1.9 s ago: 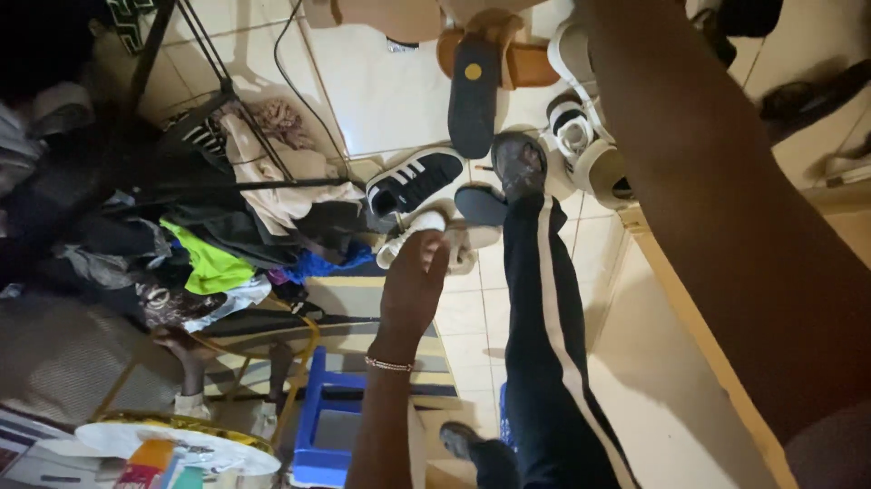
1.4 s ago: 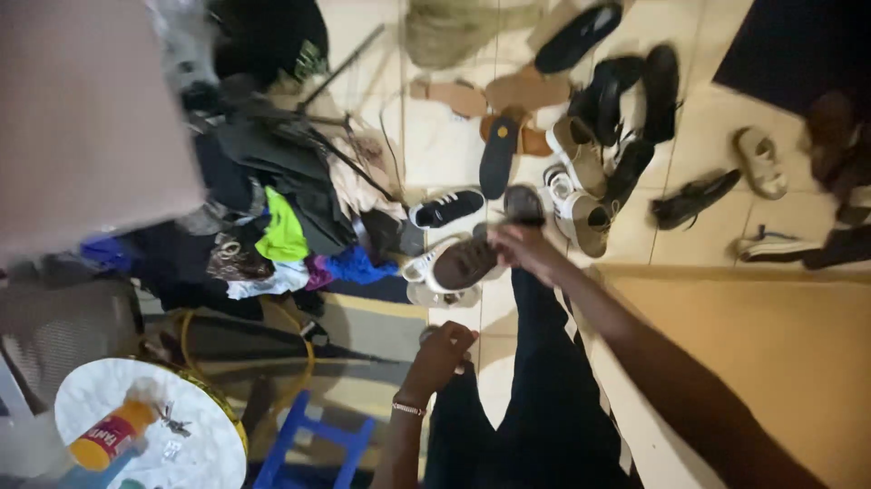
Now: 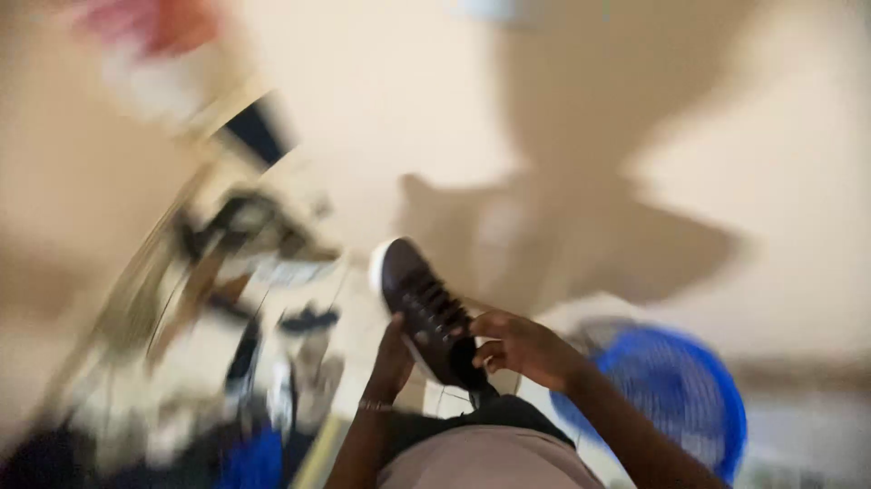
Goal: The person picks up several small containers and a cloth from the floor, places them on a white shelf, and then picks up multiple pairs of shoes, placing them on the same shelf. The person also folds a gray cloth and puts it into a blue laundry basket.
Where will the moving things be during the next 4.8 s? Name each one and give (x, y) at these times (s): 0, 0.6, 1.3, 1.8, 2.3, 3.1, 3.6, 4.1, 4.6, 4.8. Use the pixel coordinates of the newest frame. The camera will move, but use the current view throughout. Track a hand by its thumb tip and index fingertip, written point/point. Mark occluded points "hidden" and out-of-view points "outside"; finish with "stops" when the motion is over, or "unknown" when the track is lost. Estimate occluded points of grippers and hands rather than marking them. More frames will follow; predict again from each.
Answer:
dark brown sneaker with white sole: (427, 312) (536, 374) outside outside outside outside outside outside outside outside
left hand: (398, 318)/(420, 307) (514, 338)/(533, 346) (659, 451)/(668, 457) outside outside outside outside outside outside outside
right hand: (502, 321)/(476, 327) outside outside outside outside outside outside outside outside outside

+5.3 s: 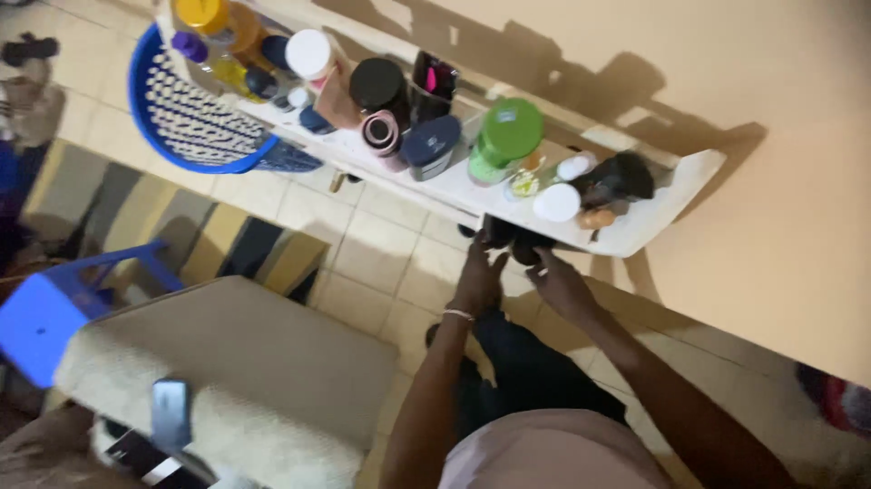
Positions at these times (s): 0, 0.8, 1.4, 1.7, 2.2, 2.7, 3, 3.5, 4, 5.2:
left hand: (506, 255)/(483, 226) (533, 239)/(528, 230) (522, 241)/(509, 218) (518, 250)/(506, 210) (517, 252)/(509, 211) (518, 267)/(510, 231) (450, 293)/(441, 272) (208, 309)/(210, 297) (69, 313)/(84, 308) outside
right hand: (527, 269)/(535, 249) (613, 234)/(639, 230) (601, 241)/(623, 229) (596, 243)/(610, 245) (600, 243)/(608, 259) (591, 259)/(612, 283) (478, 291)/(491, 288) (194, 281)/(199, 242) (50, 225)/(70, 201) outside

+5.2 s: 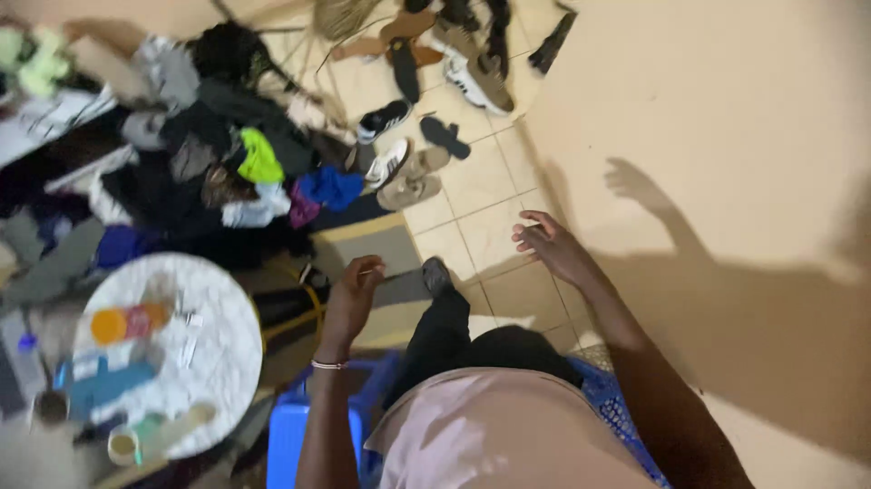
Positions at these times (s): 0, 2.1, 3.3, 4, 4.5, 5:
tan sneaker with white sole: (487, 88) hidden (363, 151) (269, 120) (298, 160) (406, 347)
left hand: (383, 264)/(379, 256) (437, 137)/(435, 143) (378, 187)/(370, 182) (309, 166)/(297, 159) (291, 220)/(314, 178) (405, 378)/(406, 316)

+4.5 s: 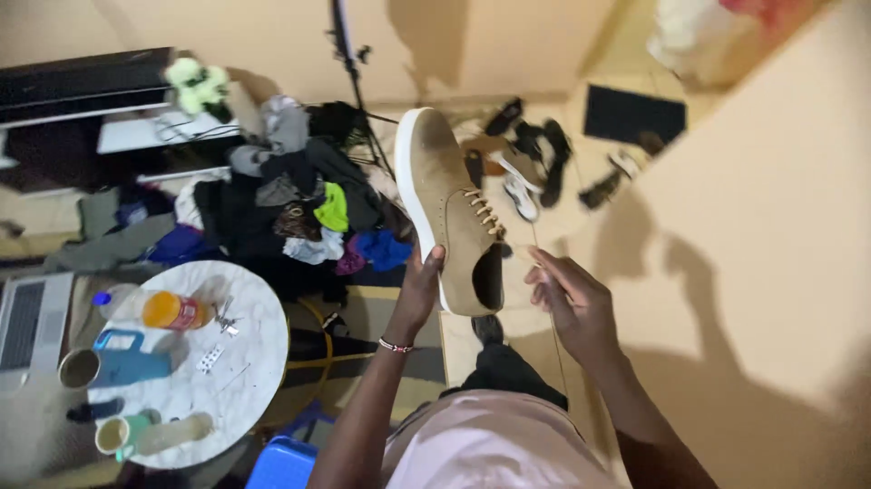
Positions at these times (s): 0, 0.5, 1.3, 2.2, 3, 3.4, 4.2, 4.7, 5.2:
tan sneaker with white sole: (450, 211) (517, 354) outside outside outside outside outside outside outside
left hand: (439, 249)/(446, 227) (501, 389)/(496, 348) outside outside outside outside outside outside outside
right hand: (542, 276)/(532, 247) (554, 449)/(554, 416) outside outside outside outside outside outside outside

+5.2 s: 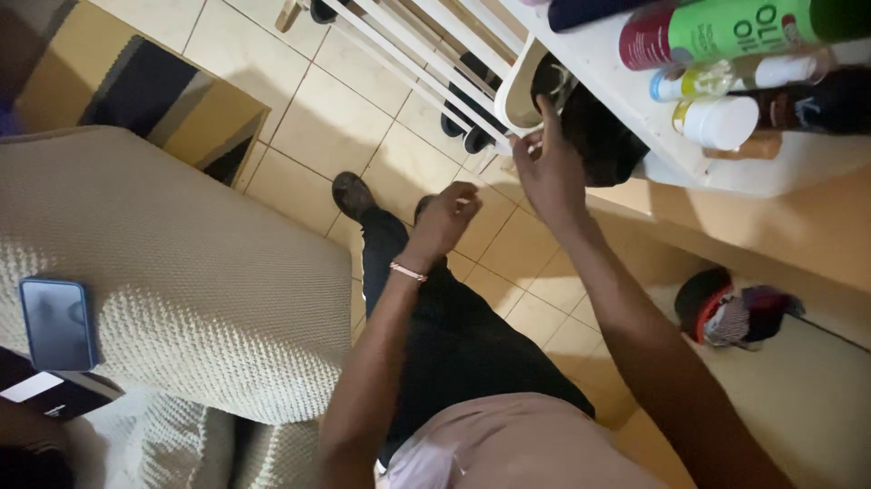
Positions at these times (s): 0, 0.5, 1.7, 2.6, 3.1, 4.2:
tan sneaker with white sole: (533, 84) (504, 107) hidden hidden hidden hidden
left hand: (477, 203)/(471, 192) (290, 231)/(285, 215) unknown
right hand: (514, 145)/(536, 109) (363, 218)/(360, 198) unknown

